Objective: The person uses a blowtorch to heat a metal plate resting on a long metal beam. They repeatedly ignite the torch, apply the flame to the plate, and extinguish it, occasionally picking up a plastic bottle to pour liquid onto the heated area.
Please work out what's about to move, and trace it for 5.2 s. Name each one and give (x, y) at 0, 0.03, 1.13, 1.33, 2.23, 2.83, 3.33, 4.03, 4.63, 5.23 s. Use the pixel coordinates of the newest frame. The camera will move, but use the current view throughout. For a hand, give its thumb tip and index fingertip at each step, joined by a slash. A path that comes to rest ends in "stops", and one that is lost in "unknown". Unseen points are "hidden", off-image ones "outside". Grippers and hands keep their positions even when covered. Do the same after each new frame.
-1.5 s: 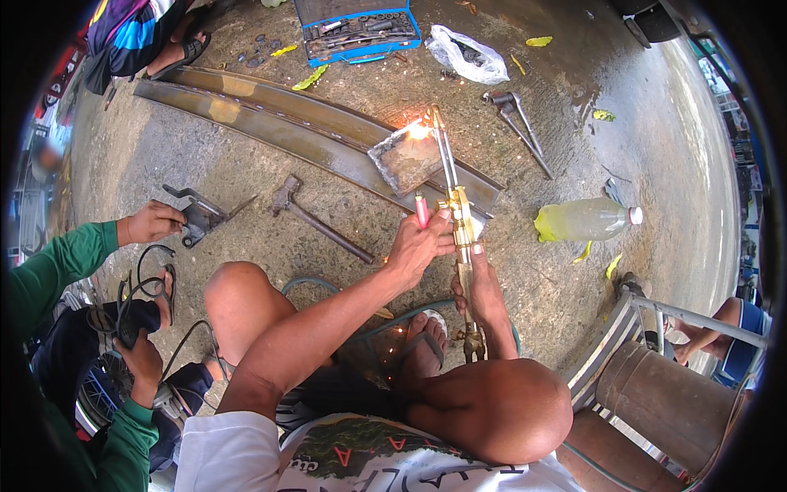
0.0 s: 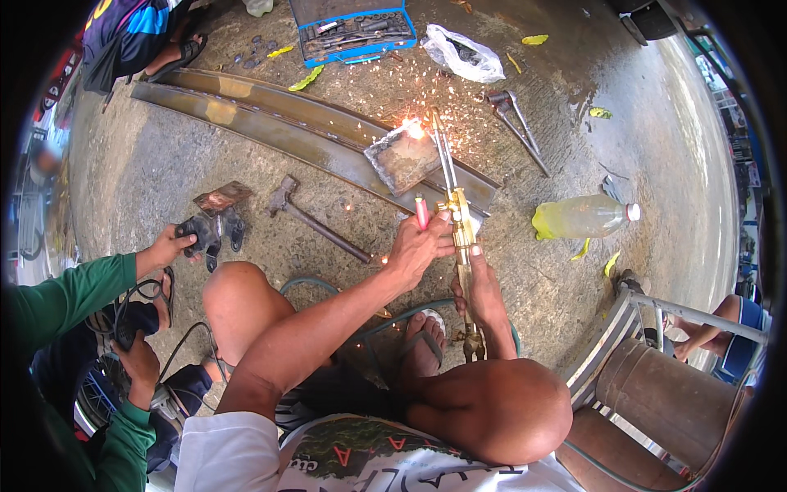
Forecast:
brass cutting torch: (460, 216) (459, 216) (461, 207) (492, 213) (505, 187) (517, 198) (527, 204) (525, 216) (519, 200) (497, 208)
pink lighter: (421, 213) (420, 212) (420, 205) (445, 236) (448, 301) (431, 332) (463, 300) (524, 223) (512, 209) (498, 221)
plastic bottle of yellow-green liquid with white cap: (583, 218) (583, 218) (583, 218) (583, 218) (583, 218) (583, 218) (583, 218) (583, 218) (583, 218) (587, 197)
left hand: (447, 212)/(452, 217) (446, 211)/(451, 216) (445, 206)/(451, 210) (472, 231)/(479, 218) (469, 311)/(462, 323) (460, 321)/(466, 301) (489, 306)/(478, 293) (520, 214)/(525, 200) (531, 221)/(521, 223) (511, 227)/(496, 233)
right hand: (478, 244)/(456, 269) (477, 244)/(455, 268) (482, 237)/(454, 260) (529, 259)/(468, 269) (544, 245)/(483, 247) (555, 236)/(498, 242) (557, 228)/(512, 236) (559, 248)/(508, 253) (534, 260)/(500, 260) (558, 198)/(585, 187)

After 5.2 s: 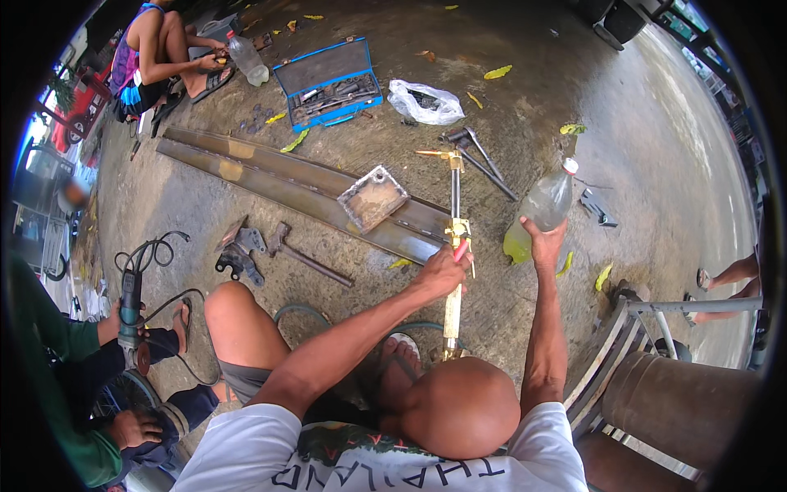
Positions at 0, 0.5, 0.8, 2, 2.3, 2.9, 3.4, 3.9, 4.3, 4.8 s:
brass cutting torch: (457, 239) (464, 256) (468, 257) (471, 254) (473, 252) (475, 253) (487, 238) (478, 230) (457, 234) (441, 232)
pink lighter: (460, 251) (472, 262) (473, 264) (477, 264) (476, 264) (478, 265) (480, 257) (462, 247) (439, 253) (424, 253)
plastic bottle of yellow-green liquid with white cap: (542, 210) (532, 216) (527, 206) (518, 201) (520, 203) (520, 208) (548, 209) (530, 238) (522, 237) (517, 237)
left hand: (471, 254)/(461, 263) (480, 269)/(468, 277) (482, 271)/(468, 280) (486, 270)/(470, 279) (486, 270)/(473, 277) (487, 269)/(475, 277) (494, 254)/(492, 266) (480, 234)/(482, 258) (457, 239)/(464, 263) (443, 239)/(450, 259)
right hand: (522, 220)/(552, 204) (545, 238)/(547, 192) (544, 228)/(543, 184) (538, 228)/(539, 185) (535, 233)/(541, 187) (534, 237)/(547, 194) (536, 213)/(572, 202) (507, 254)/(537, 237) (502, 251)/(543, 236) (500, 248)/(547, 237)

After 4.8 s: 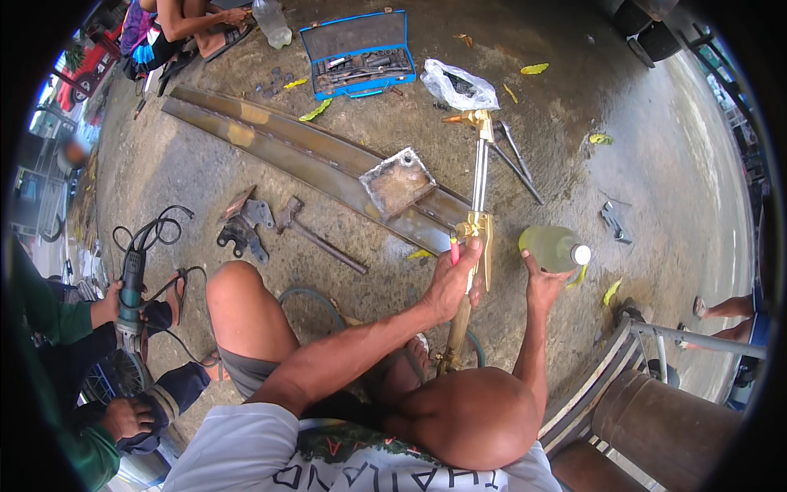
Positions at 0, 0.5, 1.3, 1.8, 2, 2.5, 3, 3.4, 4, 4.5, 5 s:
brass cutting torch: (475, 231) (470, 235) (479, 242) (480, 236) (499, 244) (541, 224) (499, 186) (482, 185) (468, 190) (477, 193) (494, 200)
pink lighter: (455, 251) (453, 254) (458, 260) (463, 255) (479, 260) (455, 264) (457, 311) (434, 311) (426, 312) (422, 307) (429, 313)
plastic bottle of yellow-green liquid with white cap: (551, 248) (549, 250) (563, 229) stops
left hand: (477, 239)/(479, 261) (473, 244)/(477, 264) (480, 249)/(480, 272) (479, 245)/(485, 266) (499, 254)/(495, 280) (470, 269)/(444, 290) (461, 320)/(453, 322) (437, 316)/(434, 318) (420, 324)/(427, 319) (416, 318)/(421, 316) (430, 323)/(430, 317)
right hand: (524, 252)/(570, 248) (523, 256)/(561, 246) (539, 232)/(579, 229) (540, 261)/(534, 261) (530, 291)/(471, 302) (561, 273)/(500, 277) (527, 226)/(475, 246) (498, 223)/(452, 240) (481, 224)/(436, 243) (493, 228)/(442, 241) (519, 240)/(461, 248)

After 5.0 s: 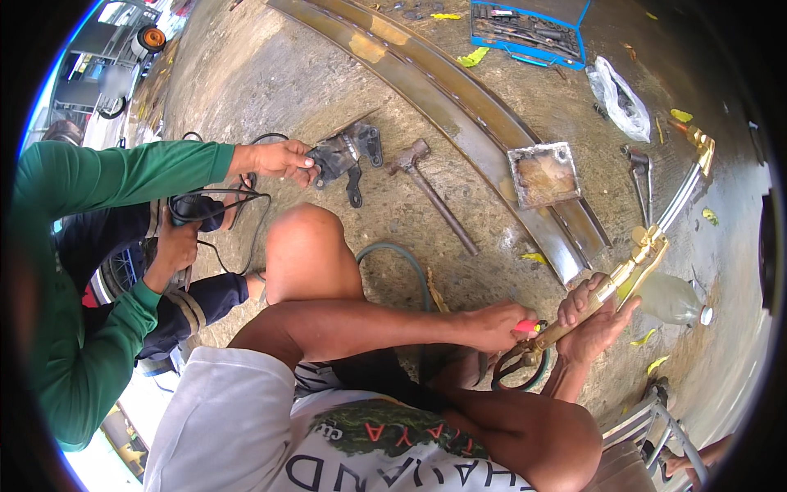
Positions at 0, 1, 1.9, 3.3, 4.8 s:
brass cutting torch: (639, 252) (633, 277) (632, 274) (647, 264) (658, 265)
pink lighter: (528, 326) (528, 313) (612, 116) (602, 173) (669, 266)
left hand: (524, 337)/(526, 330) (537, 325)/(512, 342) (608, 134)/(601, 113) (601, 199)/(591, 188) (682, 255)/(679, 235)
right hand: (645, 304)/(595, 284) (635, 319)/(593, 302) (632, 317)/(584, 304) (643, 308)/(600, 294) (659, 298)/(620, 280)

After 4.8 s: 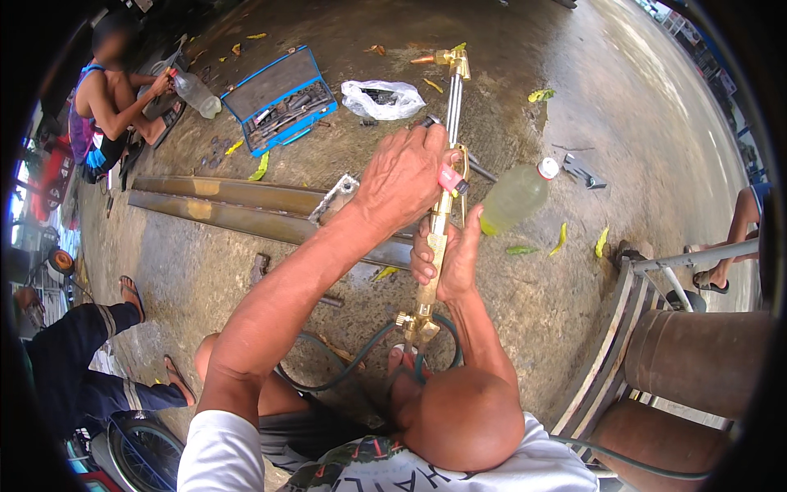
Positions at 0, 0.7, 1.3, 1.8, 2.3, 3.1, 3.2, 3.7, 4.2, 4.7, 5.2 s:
brass cutting torch: (445, 191) (452, 184) (463, 173) (466, 172) (468, 167) (430, 195) (426, 194) (417, 194) (427, 186) (412, 194) (373, 231)
pink lighter: (451, 181) (418, 371) (437, 349) (424, 306) (409, 335) (323, 92) (333, 77) (319, 71) (374, 271) (394, 337) (355, 279)
left hand: (454, 161)/(435, 152) (434, 345)/(441, 310) (438, 335)/(448, 318) (430, 313)/(422, 292) (424, 330)/(426, 306) (323, 113)/(320, 105) (337, 93)/(335, 90) (347, 62)/(328, 79) (400, 270)/(395, 283) (407, 334)/(406, 334) (356, 251)/(335, 247)
right hand: (486, 208)/(427, 233) (505, 197)/(439, 222) (499, 195)/(446, 213) (503, 197)/(447, 219) (510, 201)/(447, 227) (486, 231)/(414, 264) (484, 230)/(411, 265) (475, 230)/(405, 266) (481, 219)/(413, 253) (465, 221)/(401, 257) (436, 244)/(384, 289)

